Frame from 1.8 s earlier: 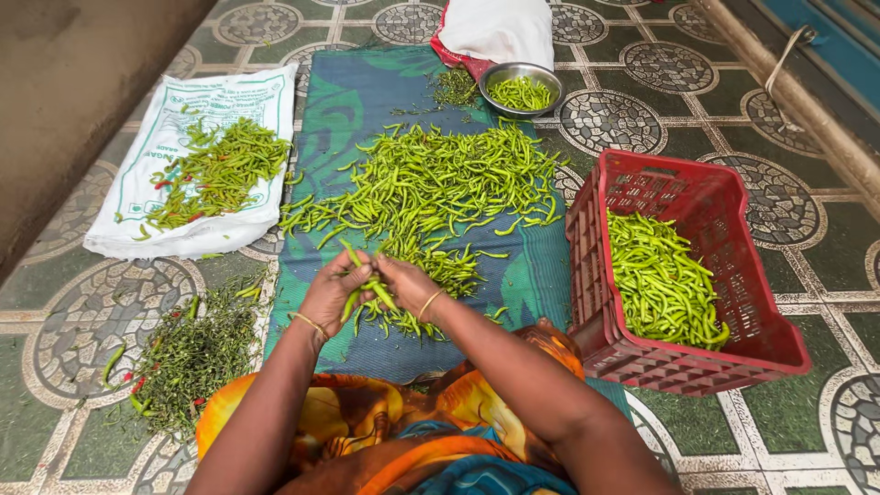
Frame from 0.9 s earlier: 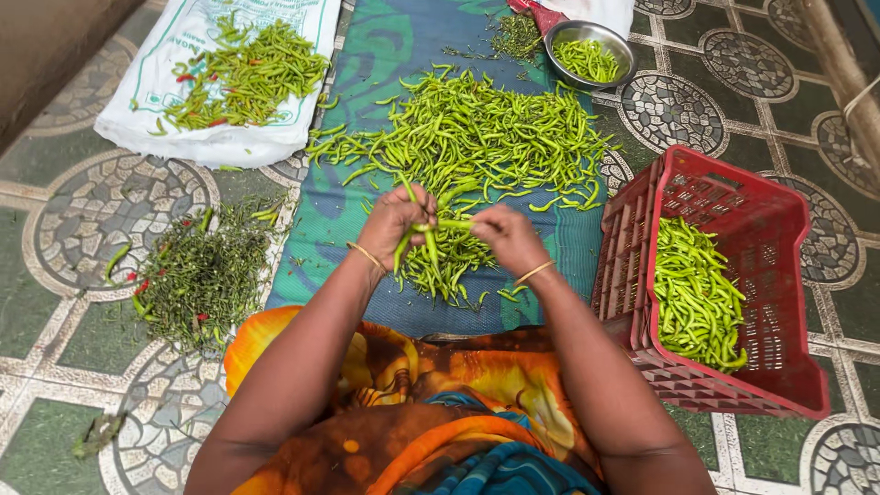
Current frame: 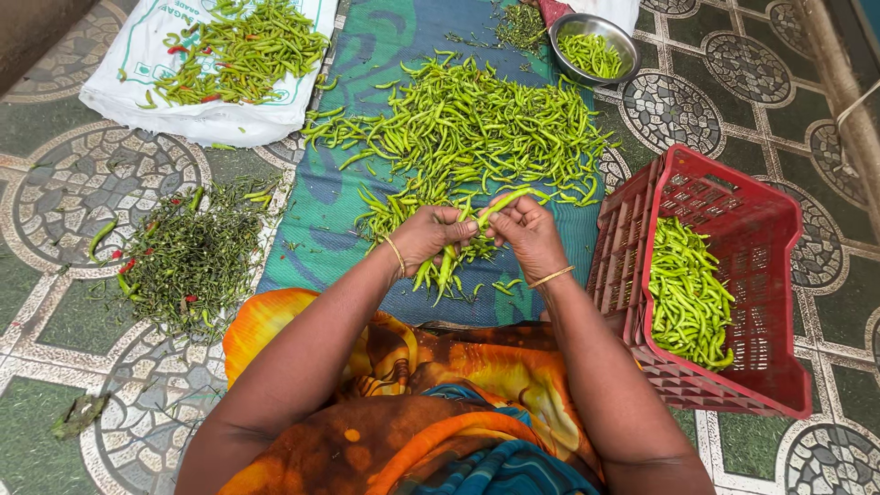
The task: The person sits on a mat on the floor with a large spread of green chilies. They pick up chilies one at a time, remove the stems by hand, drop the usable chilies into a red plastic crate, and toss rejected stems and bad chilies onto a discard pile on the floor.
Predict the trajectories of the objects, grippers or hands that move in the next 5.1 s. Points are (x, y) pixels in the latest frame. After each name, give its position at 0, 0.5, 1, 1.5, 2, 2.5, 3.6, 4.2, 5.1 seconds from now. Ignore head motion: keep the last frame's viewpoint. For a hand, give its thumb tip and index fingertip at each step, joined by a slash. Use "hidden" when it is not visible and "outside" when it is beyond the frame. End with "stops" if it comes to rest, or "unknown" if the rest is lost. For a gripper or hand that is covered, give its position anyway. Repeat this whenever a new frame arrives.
bunch of long green chilies: (465, 234) (472, 227) (450, 241) (442, 240) (481, 207) (488, 220) (548, 195) (556, 191) (519, 231)
left hand: (475, 224)/(474, 236) (480, 224)/(480, 230) (464, 203)/(470, 210) (449, 190)/(458, 195) (458, 205)/(460, 209) (480, 227)/(483, 227) (481, 236)/(481, 249) (479, 228)/(475, 248) (456, 191)/(462, 210)
right hand: (493, 214)/(494, 206) (502, 207)/(500, 204) (508, 217)/(509, 216) (507, 201)/(505, 205) (522, 196)/(526, 194) (505, 204)/(498, 208) (532, 188)/(536, 196) (543, 184)/(544, 192) (530, 195)/(522, 202)

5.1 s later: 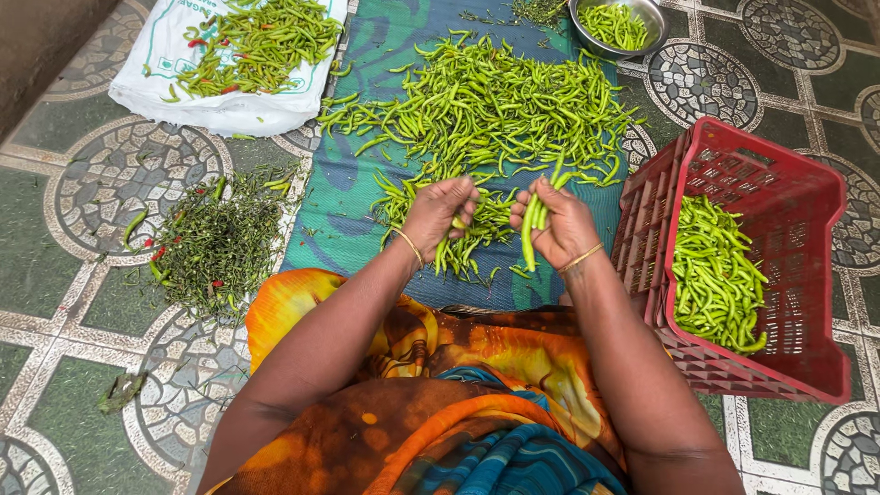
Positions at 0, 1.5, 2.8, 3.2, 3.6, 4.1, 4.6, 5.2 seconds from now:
bunch of long green chilies: (533, 217) (488, 258) (591, 202) (602, 199) (527, 221) (555, 215) (560, 209) (567, 215)
left hand: (467, 178)/(474, 198) (476, 183)/(486, 198) (511, 220)/(512, 241) (513, 227)/(516, 243) (504, 206)/(513, 218) (501, 216)/(513, 222) (515, 224)/(514, 232) (461, 223)/(458, 222)
right hand: (544, 180)/(536, 188) (470, 260)/(460, 254) (558, 200)/(570, 195) (611, 171)/(609, 178) (510, 233)/(513, 217) (535, 214)/(532, 211) (547, 197)/(541, 197) (560, 198)/(550, 192)

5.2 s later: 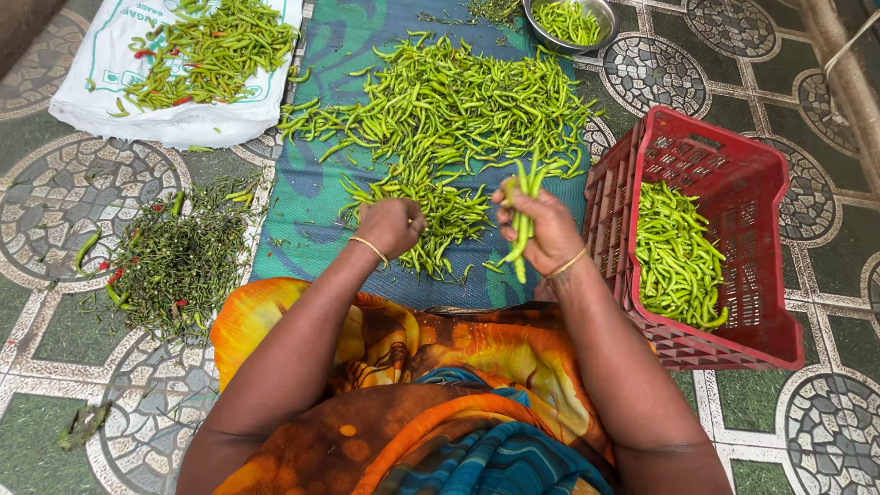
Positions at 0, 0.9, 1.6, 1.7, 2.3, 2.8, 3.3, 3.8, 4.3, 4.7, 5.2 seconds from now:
bunch of long green chilies: (524, 209) (487, 233) hidden hidden hidden hidden hidden hidden hidden hidden hidden
small bunch of short green chilies: hidden hidden hidden hidden hidden (495, 280) (494, 285) (484, 287) (463, 282) (448, 262) (423, 229)
left hand: (423, 223)/(419, 223) (474, 232)/(472, 228) (451, 235)/(457, 224) (451, 241)/(457, 231) (424, 205)/(429, 200) (404, 225)/(405, 218) (369, 252)/(373, 246) (347, 264)/(350, 253) (326, 273)/(330, 260) (323, 277)/(327, 264) (317, 253)/(317, 248)
right hand: (516, 193)/(506, 187) (474, 239)/(476, 224) (647, 236)/(706, 205) (577, 263)/(595, 228) (482, 262)/(482, 233) (496, 307)/(497, 304) (494, 288)/(497, 271) (479, 292)/(486, 284) (453, 280)/(458, 276) (440, 273)/(441, 275) (413, 280)/(417, 282)

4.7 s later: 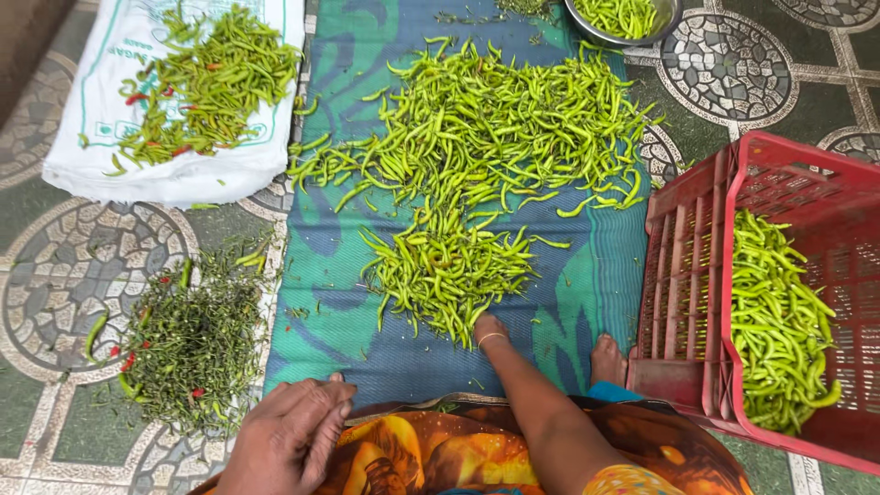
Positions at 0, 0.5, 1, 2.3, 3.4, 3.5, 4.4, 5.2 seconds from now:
small bunch of short green chilies: (487, 310) (459, 288) (416, 255) (735, 292) (592, 297) (577, 290) (508, 218) (523, 245)
left hand: (343, 409)/(347, 393) (333, 374)/(333, 364) (376, 298)/(343, 260) (687, 311)/(670, 322) (572, 316)/(580, 249) (563, 308)/(567, 239) (484, 231)/(478, 201) (497, 241)/(497, 225)
right hand: (477, 313)/(478, 313) (447, 325)/(451, 324) (409, 260)/(400, 258) (729, 297)/(692, 272) (581, 301)/(557, 290) (570, 299)/(544, 286) (515, 224)/(504, 179) (530, 244)/(518, 226)

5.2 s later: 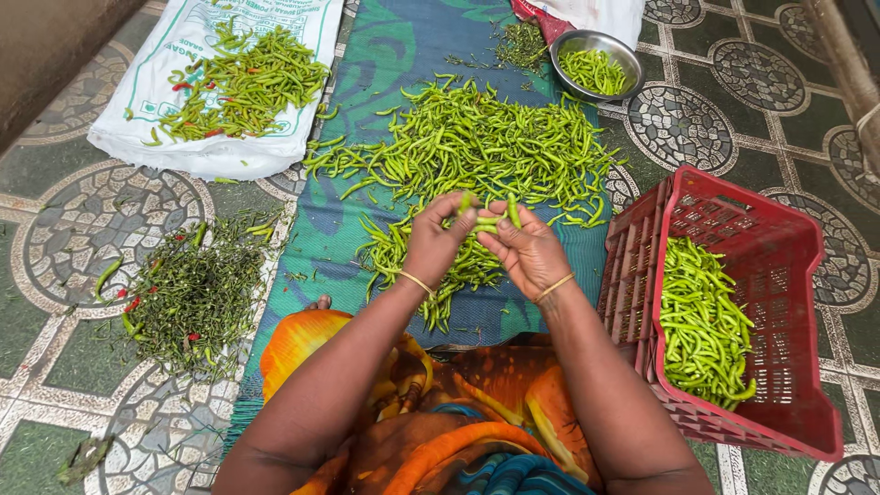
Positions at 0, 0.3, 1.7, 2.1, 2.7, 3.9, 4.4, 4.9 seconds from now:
small bunch of short green chilies: (495, 217) (583, 199) hidden hidden hidden hidden hidden hidden
handful of curved green chilies: hidden hidden hidden hidden hidden hidden (458, 233) (548, 226)
left hand: (475, 212)/(477, 200) (456, 204)/(465, 188) (414, 276)/(409, 265) (397, 304)/(386, 276) (399, 326)/(395, 291) (429, 321)/(423, 305) (430, 295)/(430, 288) (453, 222)/(452, 211)
right hand: (501, 219)/(493, 207) (588, 205)/(586, 184) (469, 263)/(476, 264) (402, 232)/(404, 231) (428, 286)/(427, 257) (423, 295)/(440, 283) (457, 252)/(453, 246) (539, 252)/(546, 239)

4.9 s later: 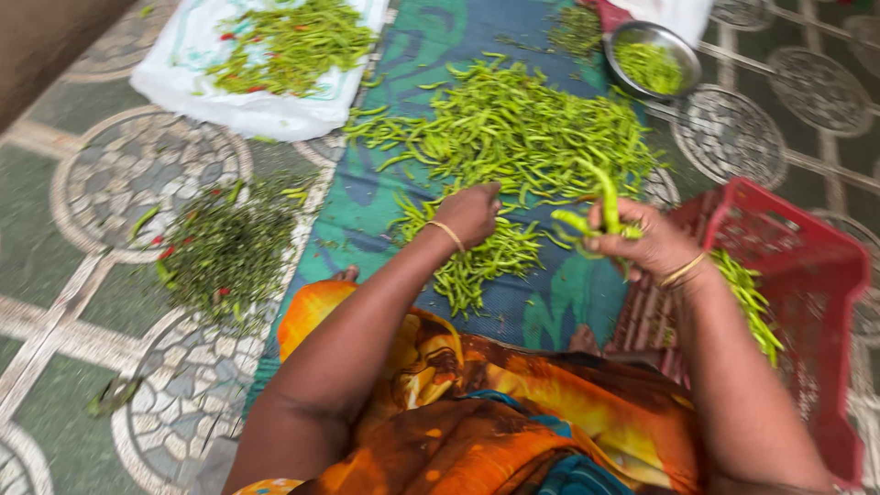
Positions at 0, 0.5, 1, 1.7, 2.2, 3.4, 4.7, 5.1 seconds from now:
handful of curved green chilies: (602, 220) (596, 243) (561, 228) (546, 229) (523, 218) (494, 208) (483, 218) (505, 233)
curved yellow-orange chili: hidden hidden hidden hidden hidden (554, 225) (519, 182) (544, 201)
left hand: (497, 205)/(496, 194) (557, 246)/(557, 250) (518, 187)/(515, 203) (554, 233)/(550, 233) (526, 189)/(516, 199) (501, 185)/(504, 180) (500, 175)/(506, 188) (523, 202)/(527, 209)
right hand: (589, 246)/(597, 233) (593, 259)/(585, 245) (558, 245)/(553, 240) (530, 260)/(525, 259) (534, 252)/(519, 252) (541, 281)/(529, 273) (591, 210)/(580, 221) (556, 225)/(547, 223)

